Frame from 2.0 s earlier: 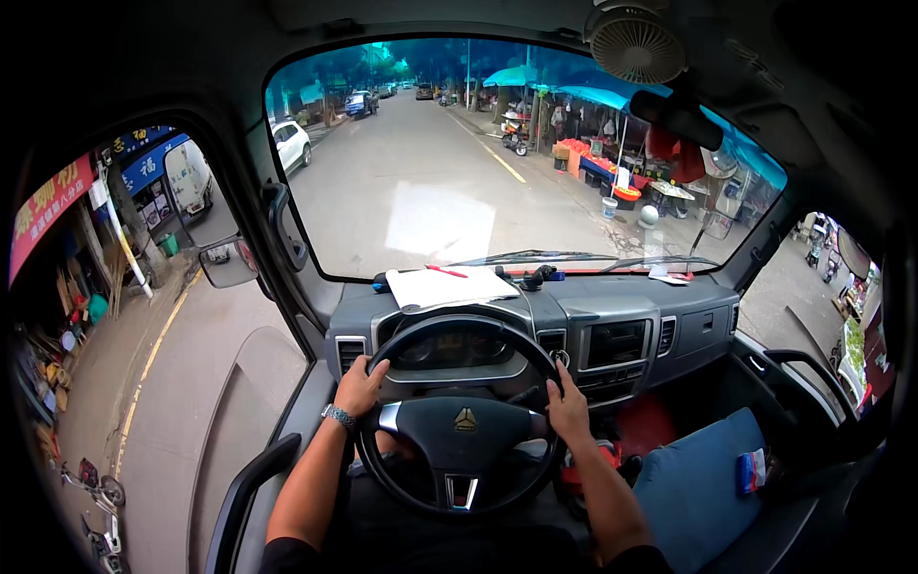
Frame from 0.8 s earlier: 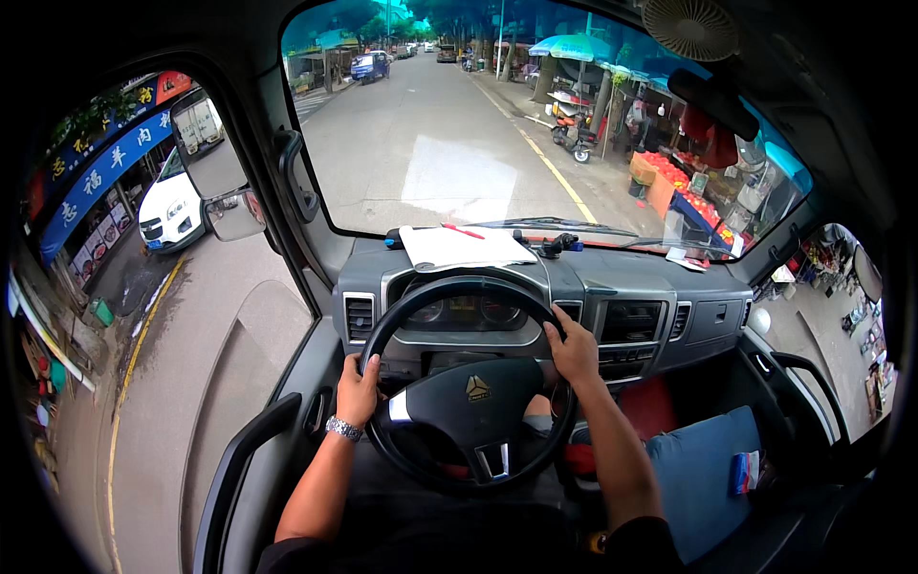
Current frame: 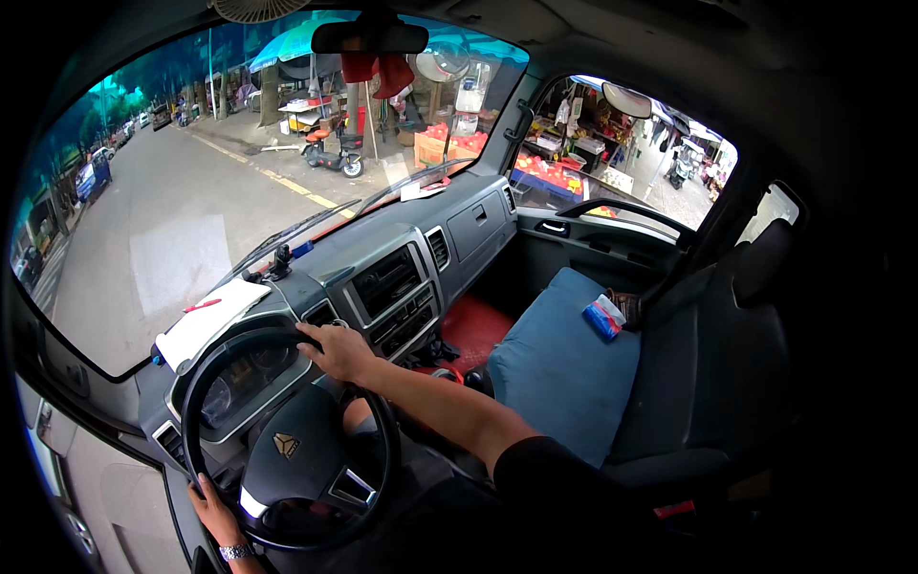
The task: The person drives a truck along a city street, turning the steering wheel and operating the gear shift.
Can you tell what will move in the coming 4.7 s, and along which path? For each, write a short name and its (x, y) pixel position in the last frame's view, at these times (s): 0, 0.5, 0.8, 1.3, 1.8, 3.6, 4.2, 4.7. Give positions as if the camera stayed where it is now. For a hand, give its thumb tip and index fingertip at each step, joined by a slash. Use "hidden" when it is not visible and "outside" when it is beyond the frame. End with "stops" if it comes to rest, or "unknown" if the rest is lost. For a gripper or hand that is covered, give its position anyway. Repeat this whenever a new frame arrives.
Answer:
left hand: (196, 474)/(201, 476) (206, 473)/(207, 477) (206, 478)/(208, 484) (208, 477)/(210, 482) (206, 479)/(208, 484) (194, 447)/(195, 459) (185, 404)/(184, 426) (191, 373)/(184, 398)
right hand: (303, 347)/(302, 325) (303, 346)/(300, 323) (301, 350)/(298, 328) (302, 348)/(299, 327) (300, 351)/(298, 327) (322, 352)/(322, 332) (345, 364)/(349, 342) (365, 387)/(373, 365)

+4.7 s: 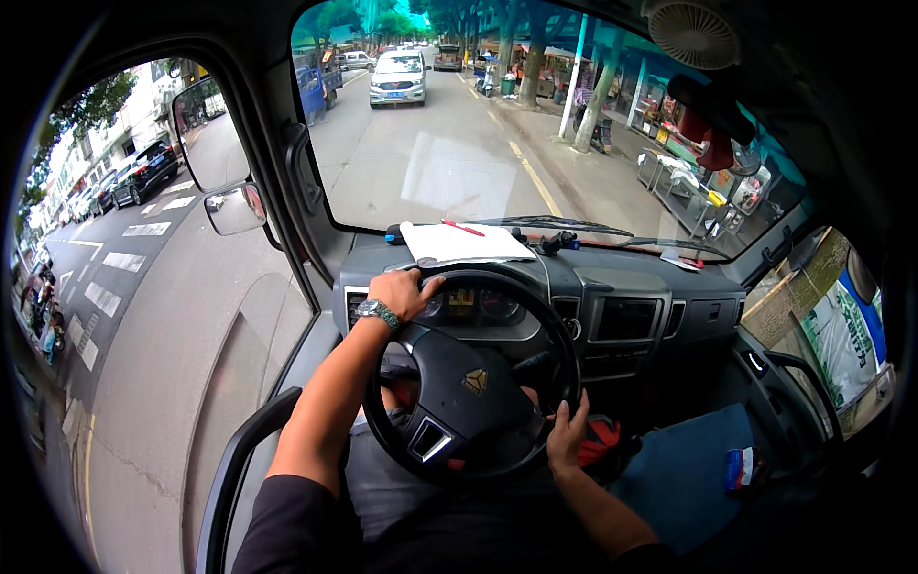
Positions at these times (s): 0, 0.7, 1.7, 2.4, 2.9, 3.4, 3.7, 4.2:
left hand: (441, 279)/(413, 288) (434, 274)/(408, 284) (430, 461)/(422, 458) (375, 392)/(364, 386) (410, 430)/(386, 420) (397, 334)/(383, 334) (439, 291)/(419, 300) (559, 300)/(546, 298)
right hand: (565, 401)/(581, 387) (555, 404)/(575, 392) (472, 267)/(485, 271) (407, 495)/(406, 477) (457, 510)/(445, 491) (557, 340)/(568, 313) (573, 344)/(570, 341) (537, 461)/(535, 461)

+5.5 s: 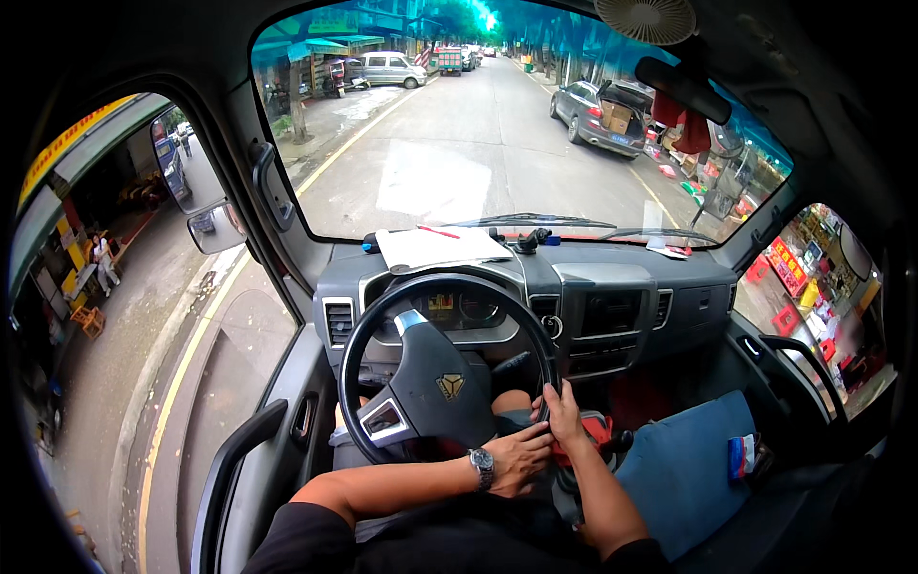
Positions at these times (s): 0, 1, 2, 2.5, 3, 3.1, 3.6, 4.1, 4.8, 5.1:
left hand: (532, 488)/(543, 461) (372, 330)/(357, 329) (372, 326)/(355, 333) (382, 319)/(363, 322) (387, 313)/(365, 317) (389, 313)/(365, 317) (389, 313)/(366, 318) (387, 314)/(363, 319) (359, 351)/(353, 355) (349, 395)/(343, 394)
right hand: (548, 384)/(545, 386) (535, 432)/(536, 431) (535, 421)/(538, 416) (531, 419)/(535, 417) (527, 424)/(533, 418) (527, 424)/(533, 420) (525, 430)/(532, 425) (526, 429)/(540, 421) (524, 437)/(536, 433) (507, 449)/(522, 436)

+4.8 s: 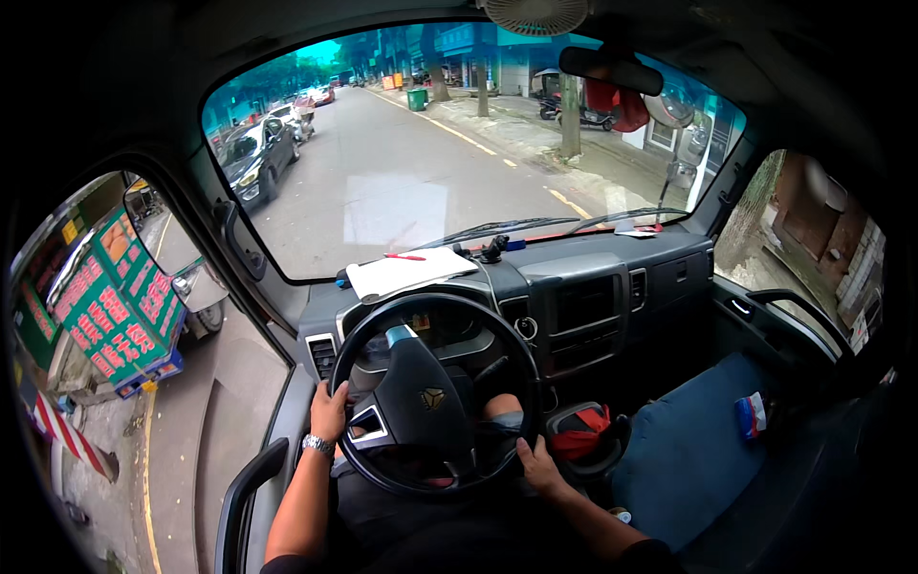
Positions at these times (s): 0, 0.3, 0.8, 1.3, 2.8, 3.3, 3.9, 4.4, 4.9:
left hand: (344, 383)/(340, 388) (342, 426)/(338, 427) (360, 453)/(355, 453) (342, 357)/(329, 351) (341, 414)/(338, 415) (346, 368)/(340, 369) (390, 305)/(376, 320) (467, 294)/(453, 302) (490, 304)/(477, 307)
right hand: (518, 439)/(532, 433) (503, 453)/(517, 439) (540, 388)/(537, 384) (491, 319)/(500, 307) (429, 297)/(442, 295) (469, 311)/(479, 314) (523, 375)/(528, 372) (504, 454)/(505, 448) (527, 411)/(521, 414)

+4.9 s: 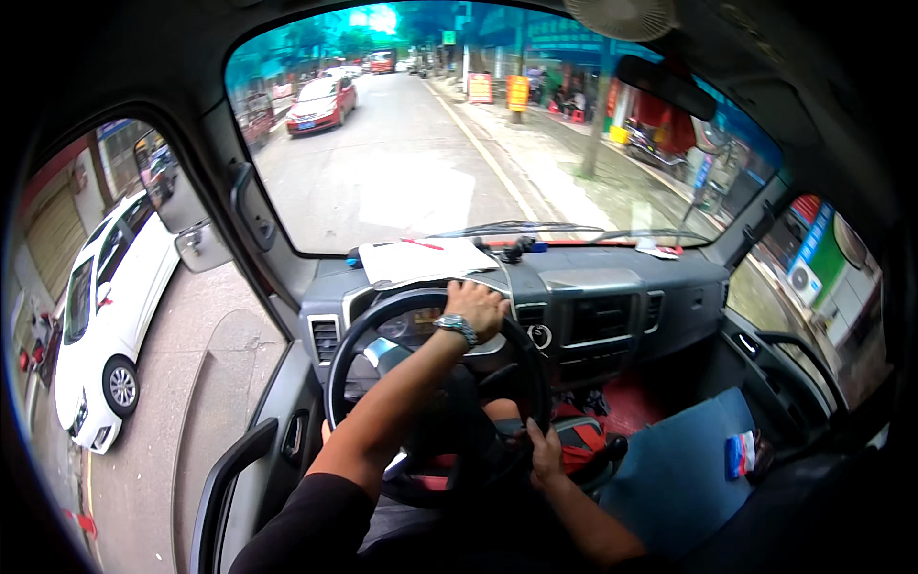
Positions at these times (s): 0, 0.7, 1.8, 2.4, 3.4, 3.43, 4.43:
black steering wheel: (439, 397) (441, 398) (437, 391) (427, 381) (429, 384) (430, 384) (437, 392)
left hand: (507, 304)/(493, 306) (485, 311)/(471, 293) (345, 378)/(339, 378) (347, 435)/(342, 434) (330, 374)/(331, 381) (331, 374)/(332, 381) (343, 345)/(341, 355)
right hand: (531, 420)/(524, 422) (529, 438)/(524, 438) (540, 416)/(539, 406) (538, 391)/(539, 386) (526, 418)/(530, 411) (527, 418)/(529, 411) (539, 398)/(538, 398)

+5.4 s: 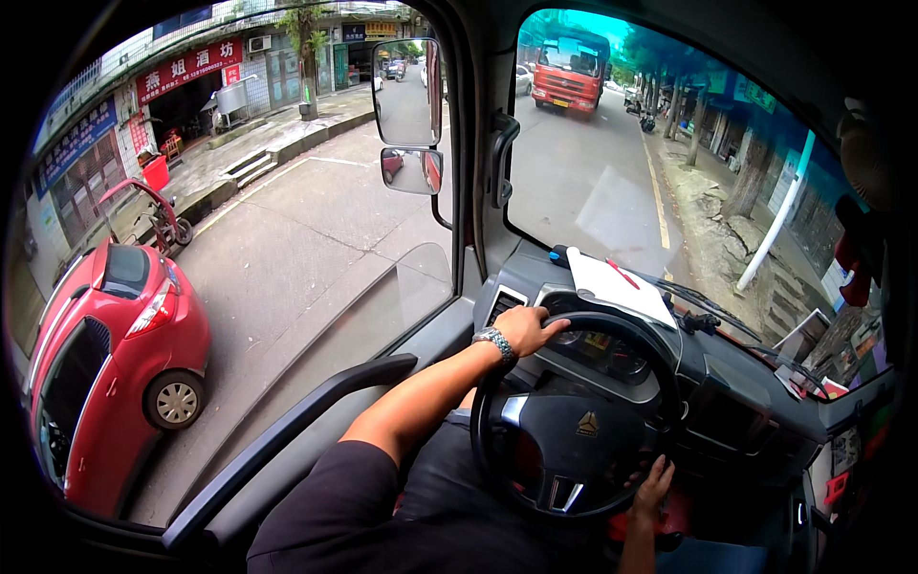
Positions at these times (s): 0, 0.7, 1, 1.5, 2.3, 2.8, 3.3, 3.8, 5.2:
left hand: (566, 322)/(540, 322) (566, 319)/(538, 320) (578, 319)/(548, 318) (593, 319)/(566, 314) (595, 318)/(568, 314) (593, 315)/(564, 312) (594, 315)/(564, 316) (587, 316)/(559, 317) (484, 374)/(480, 383)
right hand: (663, 456)/(657, 454) (657, 459)/(649, 458) (654, 466)/(645, 466) (650, 477)/(642, 478) (656, 478)/(646, 479) (658, 475)/(649, 475) (659, 474)/(648, 475) (665, 467)/(654, 467) (656, 458)/(669, 453)

